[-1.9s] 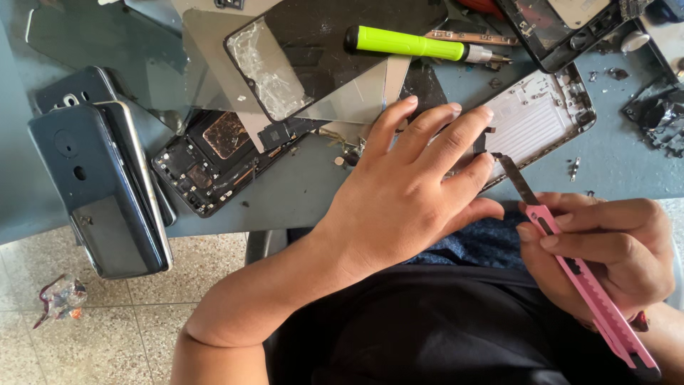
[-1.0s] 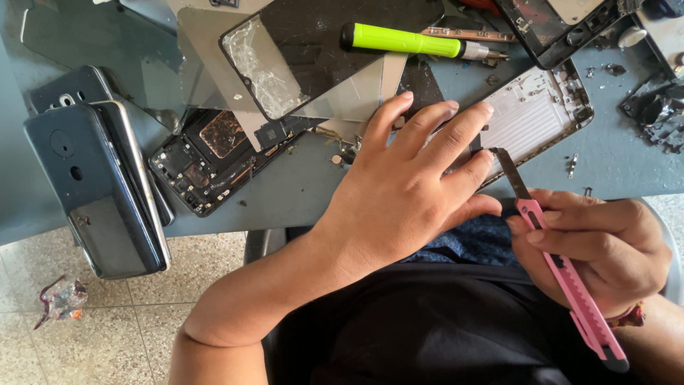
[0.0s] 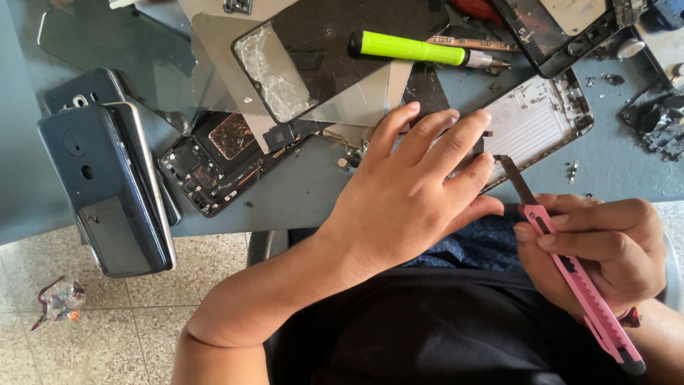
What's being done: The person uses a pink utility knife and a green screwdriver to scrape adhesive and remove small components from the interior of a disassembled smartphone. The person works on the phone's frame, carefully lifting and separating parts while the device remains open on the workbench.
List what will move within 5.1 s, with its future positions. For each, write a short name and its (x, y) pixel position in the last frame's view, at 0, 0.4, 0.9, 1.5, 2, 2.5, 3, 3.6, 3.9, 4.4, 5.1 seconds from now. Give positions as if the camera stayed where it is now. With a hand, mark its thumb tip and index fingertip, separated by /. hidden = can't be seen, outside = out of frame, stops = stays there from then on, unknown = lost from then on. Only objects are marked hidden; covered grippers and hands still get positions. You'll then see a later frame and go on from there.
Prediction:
pink utility knife: (572, 271) (572, 270) (572, 270) (572, 269) (571, 266) (566, 267) (551, 263) (550, 260) (551, 260) (540, 258) (543, 260)
right hand: (521, 223)/(555, 234) (517, 220)/(552, 233) (518, 219)/(553, 233) (519, 219)/(552, 235) (516, 224)/(553, 231) (517, 218)/(547, 231) (511, 219)/(537, 229) (509, 221)/(538, 234) (508, 221)/(536, 234) (503, 219)/(524, 233) (499, 223)/(528, 232)

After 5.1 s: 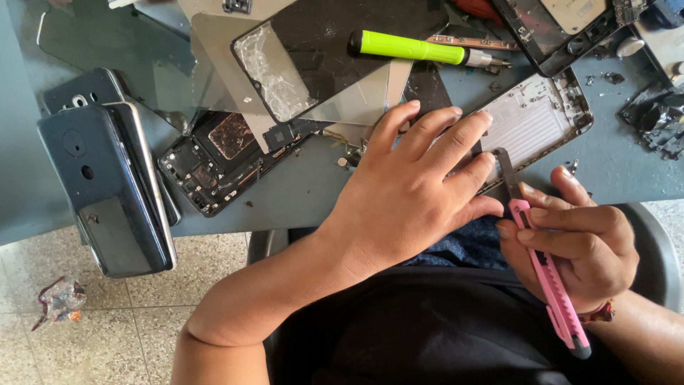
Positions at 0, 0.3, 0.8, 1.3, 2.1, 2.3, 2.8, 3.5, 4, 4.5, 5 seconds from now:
pink utility knife: (543, 259) (542, 259) (529, 258) (541, 261) (529, 261) (535, 264) (527, 259) (559, 262) (564, 263) (567, 263) (561, 262)
left hand: (498, 212)/(482, 158) (497, 212)/(481, 158) (500, 211)/(482, 158) (499, 212)/(482, 157) (499, 213)/(480, 157) (498, 214)/(481, 160) (501, 214)/(481, 160) (498, 211)/(478, 160) (496, 210)/(477, 160) (499, 208)/(502, 146) (498, 212)/(484, 157)
right hand: (500, 222)/(528, 231) (499, 221)/(524, 230) (493, 221)/(514, 236) (496, 223)/(523, 227) (491, 223)/(511, 231) (494, 225)/(517, 232) (494, 228)/(508, 244) (512, 217)/(533, 227) (516, 219)/(540, 228) (516, 222)/(538, 228) (511, 215)/(536, 227)

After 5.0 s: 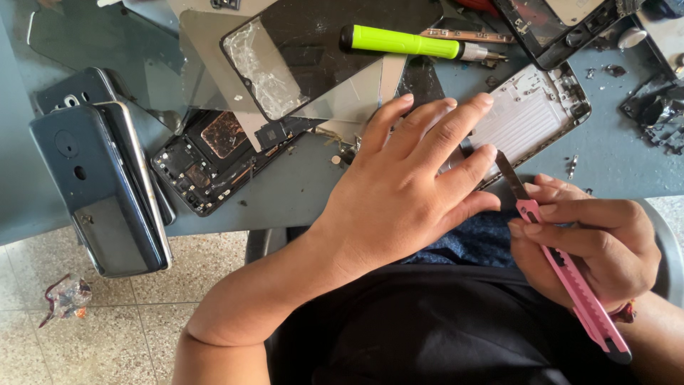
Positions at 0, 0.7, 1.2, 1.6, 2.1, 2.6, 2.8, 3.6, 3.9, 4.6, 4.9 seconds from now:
left hand: (497, 210)/(482, 153) (470, 163)/(466, 161) (489, 150)/(474, 157) (499, 141)/(484, 135) (491, 141)/(480, 128) (488, 141)/(478, 129) (486, 141)/(478, 131) (486, 141)/(475, 130) (481, 135)/(468, 133) (483, 154)/(472, 156) (466, 162)/(463, 156)

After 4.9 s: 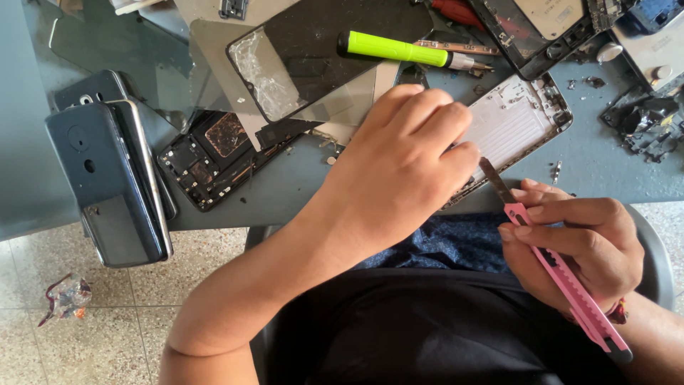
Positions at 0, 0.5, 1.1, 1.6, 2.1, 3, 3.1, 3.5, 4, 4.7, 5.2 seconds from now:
pink utility knife: (554, 262) (557, 254) (541, 264) (569, 253) (582, 250) (584, 251) (584, 252) (581, 250) (562, 256) (580, 251) (576, 251)
left hand: (457, 167)/(455, 161) (457, 178)/(454, 167) (460, 177)/(453, 169) (454, 177)/(455, 166) (453, 175)/(455, 167) (473, 179)/(463, 153) (468, 171)/(462, 156) (460, 169)/(458, 164) (456, 166)/(464, 162) stops
right hand: (502, 219)/(524, 227) (506, 218)/(529, 230) (499, 228)/(510, 238) (518, 217)/(543, 226) (523, 214)/(558, 221) (522, 215)/(556, 222) (522, 214)/(557, 222) (519, 214)/(553, 220) (512, 221)/(530, 232) (520, 214)/(553, 223) (519, 216)/(550, 223)

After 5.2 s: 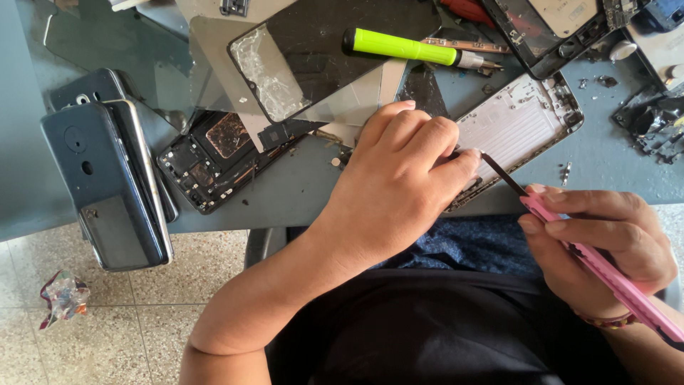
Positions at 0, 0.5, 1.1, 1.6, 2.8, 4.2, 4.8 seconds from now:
pink utility knife: (584, 252) (577, 253) (579, 252) (579, 255) (577, 254) (602, 249) (606, 251)
left hand: (460, 169)/(469, 160) (461, 167)/(461, 167) (462, 166)/(463, 163) (471, 174)/(456, 171) (473, 175)/(457, 172) (481, 171)/(476, 143) (481, 169)/(481, 161)
right hand: (524, 216)/(557, 224) (518, 219)/(547, 224) (522, 215)/(551, 222) (522, 219)/(551, 224) (520, 219)/(551, 224) (544, 219)/(579, 223) (551, 217)/(584, 219)

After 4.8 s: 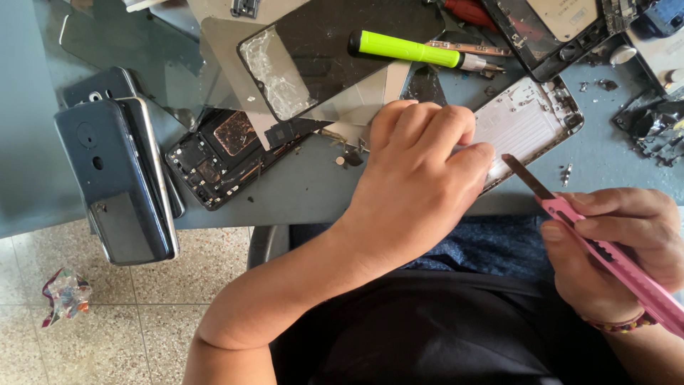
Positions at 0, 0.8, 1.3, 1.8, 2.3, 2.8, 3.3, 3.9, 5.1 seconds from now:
pink utility knife: (606, 252) (626, 238) (620, 229) (613, 222) (609, 218) (607, 227) (607, 244) (581, 240) (573, 237)
small flex cable: hidden hidden (532, 204) hidden hidden hidden (505, 207) (477, 201) (483, 194)
left hand: (482, 169)/(483, 162) (514, 216)/(522, 199) (510, 223)/(532, 211) (520, 226)/(527, 212) (505, 224)/(532, 206) (507, 233)/(537, 213) (495, 233)/(509, 154) (487, 228)/(498, 170) (491, 206)/(499, 181)
right hand: (552, 218)/(585, 220) (567, 244)/(603, 208) (538, 224)/(564, 201) (544, 228)/(596, 206) (538, 225)/(591, 197) (532, 227)/(583, 198) (537, 221)/(568, 204) (504, 226)/(548, 198) (510, 209)/(559, 182)

